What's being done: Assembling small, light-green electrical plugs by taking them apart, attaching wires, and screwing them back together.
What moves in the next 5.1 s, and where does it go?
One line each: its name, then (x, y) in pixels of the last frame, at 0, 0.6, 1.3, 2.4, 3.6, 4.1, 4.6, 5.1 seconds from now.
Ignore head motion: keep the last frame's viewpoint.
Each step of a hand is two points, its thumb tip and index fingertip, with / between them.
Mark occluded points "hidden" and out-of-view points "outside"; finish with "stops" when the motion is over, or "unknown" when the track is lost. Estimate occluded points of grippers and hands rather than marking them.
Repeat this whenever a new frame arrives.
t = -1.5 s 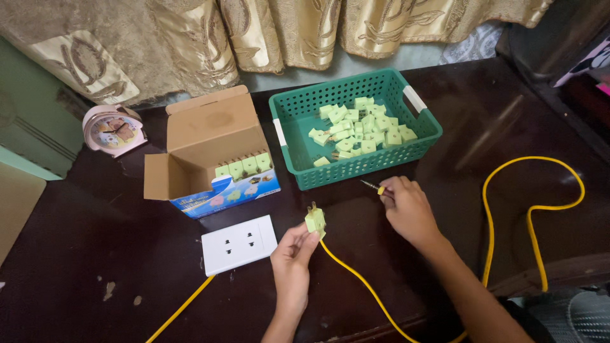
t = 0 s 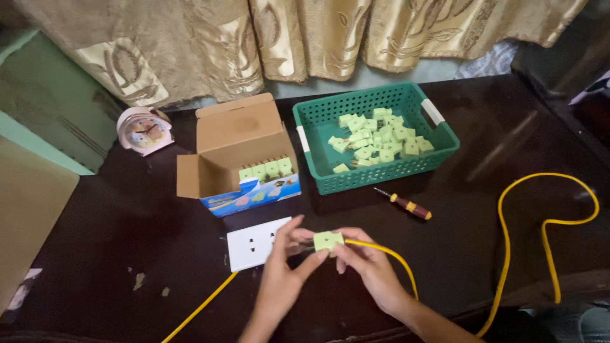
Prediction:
light-green plug (main body): (328, 241) (272, 235) (266, 235) (268, 229) (268, 227) (267, 228) (273, 223) (264, 227)
yellow cable: (507, 248) (457, 225) (456, 222) (456, 213) stops
left hand: (324, 254)/(304, 219) (276, 270)/(243, 224) (277, 270)/(250, 222) (274, 265)/(258, 218) (274, 264)/(260, 219) stops
right hand: (337, 247)/(332, 236) (274, 240)/(277, 230) (262, 245)/(268, 236) (265, 241)/(264, 227) (261, 235)/(260, 226) (262, 236)/(262, 226) (268, 229)/(264, 220) (257, 239)/(261, 228)

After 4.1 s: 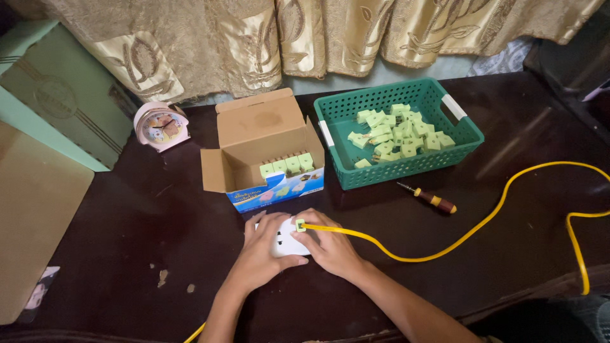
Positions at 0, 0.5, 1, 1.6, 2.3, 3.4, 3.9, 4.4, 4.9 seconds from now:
light-green plug (main body): (300, 225) (307, 220) (298, 224) (296, 225) (298, 226) (300, 224) (299, 224) (299, 225) (309, 214)
right hand: (295, 233)/(294, 223) (302, 225)/(297, 217) (291, 235)/(294, 225) (292, 239)/(293, 228) (294, 239)/(299, 230) (294, 237)/(288, 225) (292, 234)/(290, 223) (292, 234)/(289, 223) (307, 221)/(297, 216)

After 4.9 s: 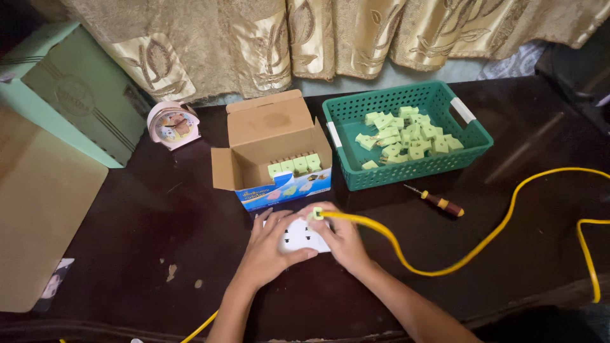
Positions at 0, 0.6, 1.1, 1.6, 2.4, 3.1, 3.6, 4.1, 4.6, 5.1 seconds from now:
light-green plug (main body): (316, 213) (329, 226) (370, 229) (377, 227) stops
red and yellow screwdriver: (437, 201) (437, 201) (430, 205) (409, 192) (397, 204) (395, 206) stops
yellow cable: (508, 217) (525, 233) (541, 239) (543, 233) (551, 231) stops
left hand: (314, 253)/(303, 217) (331, 242)/(327, 224) (369, 239)/(361, 221) (374, 236)/(372, 217) stops
right hand: (314, 220)/(304, 215) (333, 228)/(322, 210) (429, 193)/(439, 184) (409, 200)/(404, 189) (392, 201)/(390, 192) (391, 202)/(388, 194) (390, 203)/(398, 202) (397, 200)/(379, 183) (404, 192)/(382, 179) (393, 200)/(383, 195)

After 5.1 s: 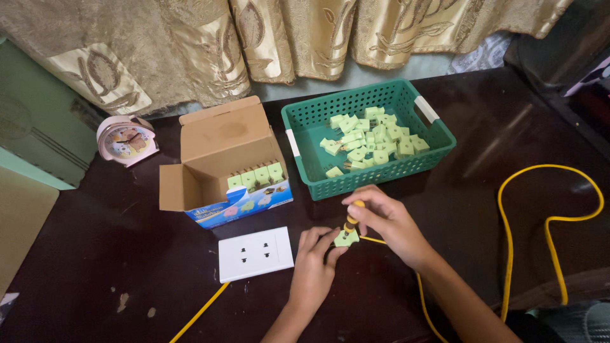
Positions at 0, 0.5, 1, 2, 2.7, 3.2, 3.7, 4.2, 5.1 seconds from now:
light-green plug (main body): (346, 238) (346, 238) (346, 237) (345, 237) (346, 237) (344, 236) (344, 251) stops
red and yellow screwdriver: (353, 218) (357, 219) (351, 215) (356, 219) (354, 219) (354, 215) (362, 209) (360, 206) (356, 205)
small screw: hidden hidden hidden hidden hidden hidden (342, 237) (340, 226) (333, 223)
left hand: (344, 247)/(340, 228) (345, 247)/(340, 226) (345, 247)/(340, 227) (345, 246)/(340, 226) (344, 248)/(340, 229) (343, 247)/(337, 226) (344, 262)/(337, 240) (345, 265)/(342, 250) (342, 263)/(342, 248)
right hand: (352, 211)/(342, 205) (351, 212)/(357, 206) (360, 204)/(342, 186) (349, 216)/(357, 206) (345, 219)/(354, 209) (351, 211)/(348, 200) (364, 195)/(365, 195) (362, 195)/(367, 195) (359, 195)/(366, 195)

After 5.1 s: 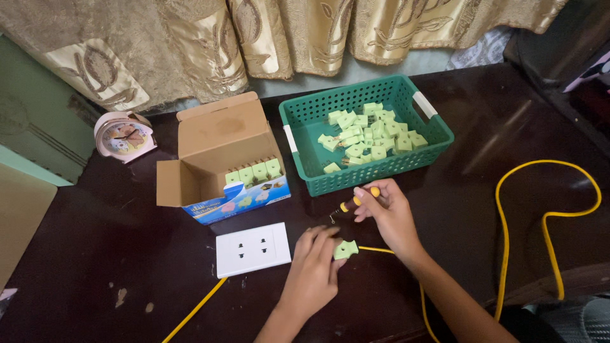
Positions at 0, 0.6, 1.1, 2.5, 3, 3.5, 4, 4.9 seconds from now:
red and yellow screwdriver: (355, 201) (364, 197) (382, 206) (378, 211) stops
brass plug prong: hidden hidden hidden hidden hidden (328, 255) (330, 250) (332, 241)
left hand: (341, 259)/(341, 244) (340, 258)/(339, 246) (342, 257)/(340, 240) (335, 253)/(333, 234) (330, 251)/(329, 234) (328, 235)/(328, 227) (338, 258)/(329, 233) (322, 241)/(324, 241)
right hand: (358, 192)/(365, 192) (366, 188)/(372, 187) (383, 208)/(381, 201) (356, 247)/(364, 251) (355, 249)/(362, 253) (353, 250)/(361, 254) (357, 249)/(362, 250) (362, 243)/(368, 246)

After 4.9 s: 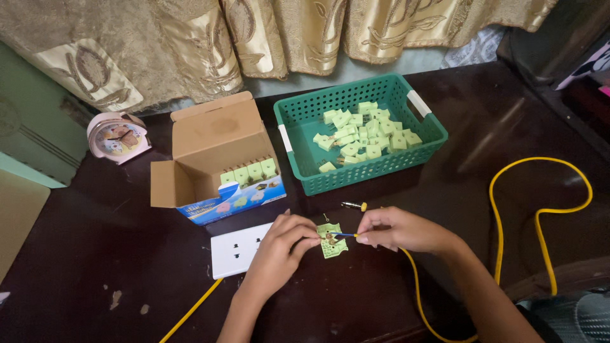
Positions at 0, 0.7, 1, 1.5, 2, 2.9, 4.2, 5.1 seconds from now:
red and yellow screwdriver: (365, 207) (365, 207) (365, 207) (365, 207) (365, 207) (365, 207) (340, 215) (334, 219)
brass plug prong: (327, 240) (324, 234) (323, 234) (322, 232) (312, 240) hidden (308, 238) (308, 238)
brass plug prong: (326, 234) (323, 228) (322, 227) (317, 222) (319, 219) (323, 238) (307, 213) (309, 215)
left hand: (318, 240)/(319, 240) (321, 238)/(319, 237) (317, 234)/(316, 236) (318, 233)/(318, 237) (302, 243)/(301, 248) (319, 238)/(321, 246) (301, 223)/(301, 217) (308, 227)/(306, 217)
right hand: (358, 241)/(364, 244) (357, 236)/(360, 239) (355, 235)/(359, 239) (355, 233)/(354, 236) (355, 230)/(357, 235) (350, 244)/(350, 248) (337, 222)/(336, 217) (334, 224)/(330, 222)

